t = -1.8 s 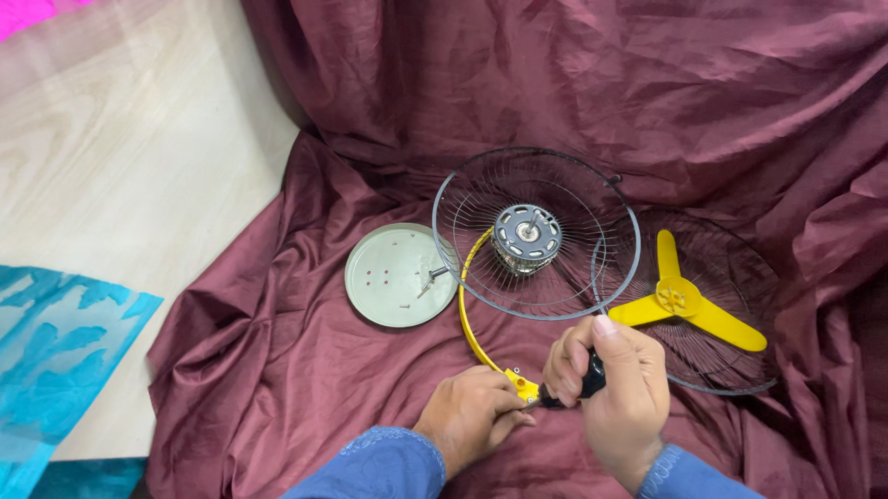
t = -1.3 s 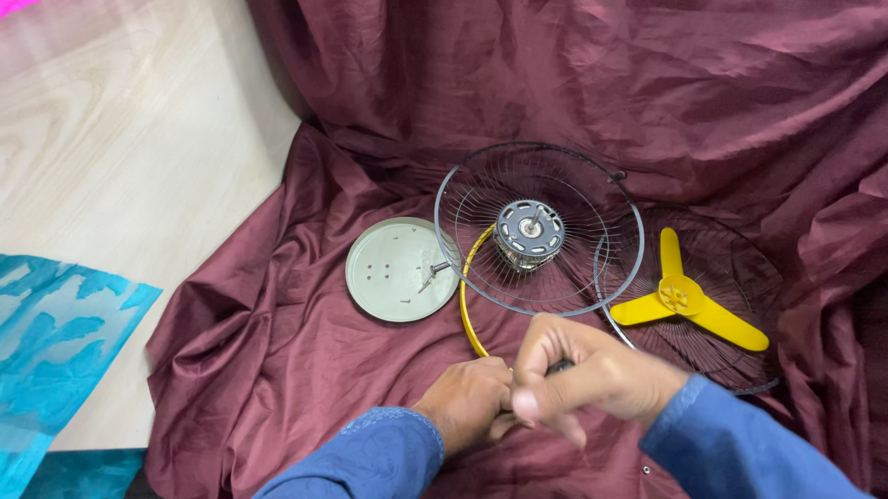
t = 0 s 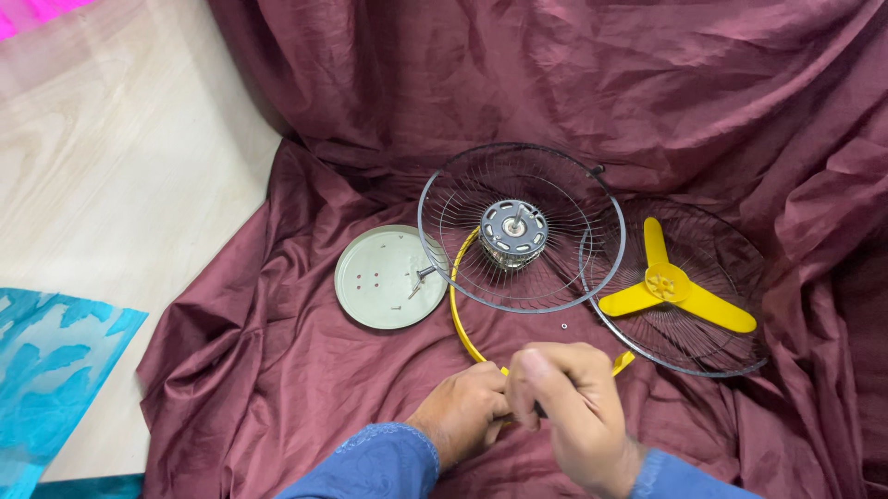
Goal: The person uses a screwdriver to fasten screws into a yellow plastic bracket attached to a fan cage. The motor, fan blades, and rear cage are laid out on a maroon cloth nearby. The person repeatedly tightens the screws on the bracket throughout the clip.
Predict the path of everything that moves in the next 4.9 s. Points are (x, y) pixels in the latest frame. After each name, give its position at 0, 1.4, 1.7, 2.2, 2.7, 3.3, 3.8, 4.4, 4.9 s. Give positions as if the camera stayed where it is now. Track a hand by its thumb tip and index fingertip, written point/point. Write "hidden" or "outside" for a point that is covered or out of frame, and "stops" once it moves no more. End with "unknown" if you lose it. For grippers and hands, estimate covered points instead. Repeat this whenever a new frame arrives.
black-handled screwdriver: (544, 406) (556, 409) (549, 395) (567, 368) (559, 389) (590, 465) (584, 427) (589, 408) (573, 407)
left hand: (515, 420)/(532, 417) (511, 433)/(520, 423) (511, 435)/(540, 406) (534, 427)/(530, 412) (525, 428)/(534, 419) (543, 439)/(554, 423) (526, 431)/(534, 426) stops
right hand: (526, 351)/(530, 409) (525, 377)/(532, 426) (501, 428)/(543, 457) (581, 295)/(571, 355) (499, 356)/(547, 416) (537, 477)/outside (572, 385)/(578, 443) (591, 358)/(587, 429) (557, 373)/(564, 421)

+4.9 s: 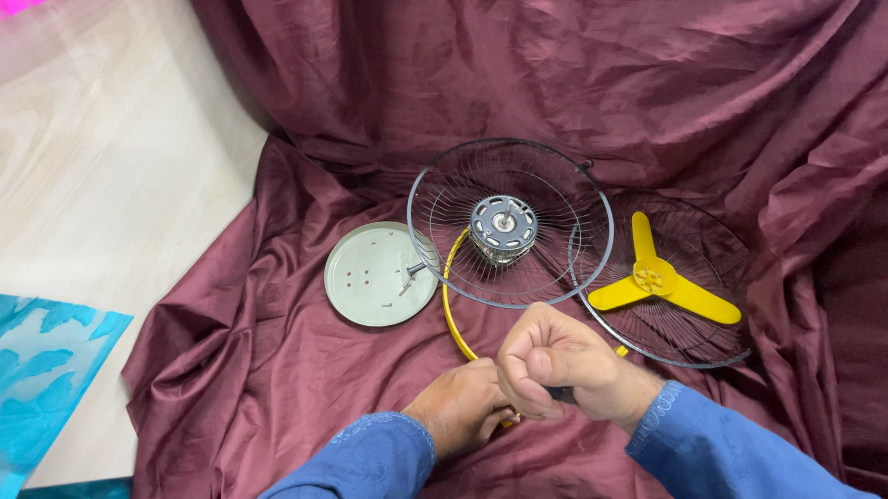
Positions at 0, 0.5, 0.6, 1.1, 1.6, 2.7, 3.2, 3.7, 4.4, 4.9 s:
black-handled screwdriver: (559, 392) (535, 375) (534, 366) (518, 391) (559, 360) (576, 379) (563, 371) (563, 350) (558, 377) (555, 384)
left hand: (513, 423)/(522, 410) (512, 421)/(523, 403) (512, 423)/(511, 412) (506, 418)/(514, 405) (520, 425)/(509, 414) (528, 423)/(529, 414) (524, 426)/(538, 416) (537, 421)/(522, 416) stops
right hand: (541, 359)/(551, 407) (493, 350)/(518, 387) (519, 310)/(526, 359) (475, 403)/(489, 432) (535, 327)/(548, 379) (590, 308)/(582, 367) (510, 376)/(575, 416) (522, 343)/(546, 387) (548, 322)/(544, 381) (544, 322)/(549, 385)

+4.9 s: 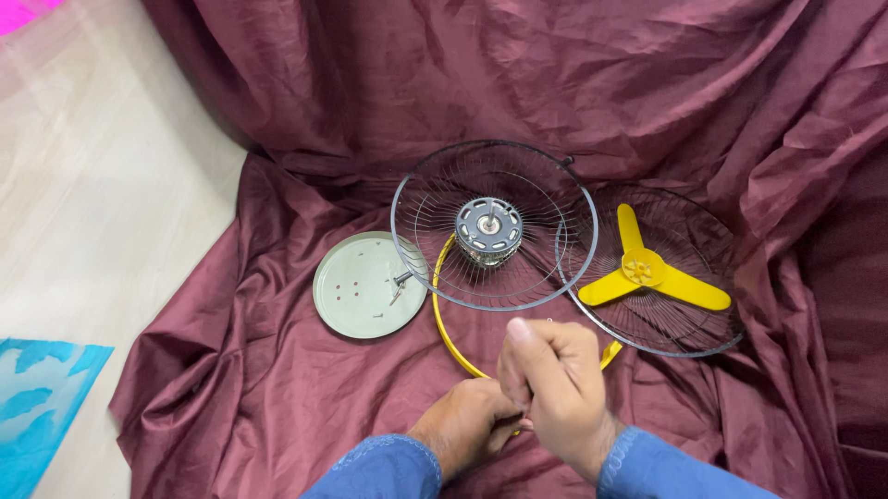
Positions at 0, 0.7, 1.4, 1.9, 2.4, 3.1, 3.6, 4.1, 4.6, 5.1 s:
black-handled screwdriver: (534, 390) (539, 388) (515, 387) (519, 403) (530, 385) (532, 377) (535, 384) (531, 374) (546, 385) (528, 388)
left hand: (525, 428)/(525, 419) (526, 427)/(532, 419) (515, 422)/(532, 426) (505, 419)/(513, 419) (515, 428)/(517, 418) (510, 427)/(508, 421) (510, 429)/(524, 425) (510, 434)/(522, 420) (522, 432)/(520, 426) (514, 435)/(522, 430)
right hand: (520, 328)/(529, 390) (500, 344)/(529, 401) (469, 396)/(512, 423) (472, 416)/(501, 455) (550, 319)/(531, 383) (524, 318)/(524, 373) (511, 422)/(544, 447) (504, 376)/(511, 428) (531, 325)/(531, 386) (475, 355)/(526, 413)

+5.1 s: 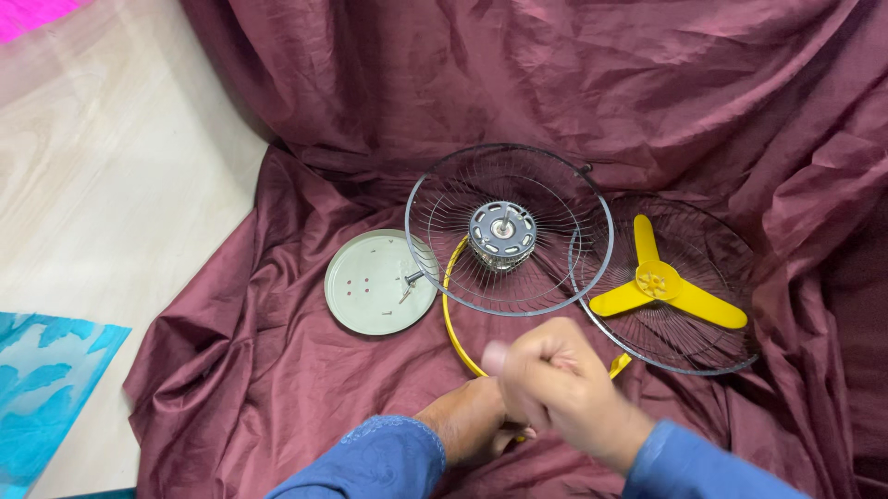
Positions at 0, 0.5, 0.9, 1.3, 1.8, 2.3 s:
black-handled screwdriver: (544, 390) (553, 365) (548, 376) (531, 372) (542, 405) (554, 382)
right hand: (492, 355)/(541, 414) (515, 350)/(535, 389) (552, 310)/(547, 358) (497, 359)/(521, 388) (548, 354)/(539, 410) (548, 312)/(560, 379)

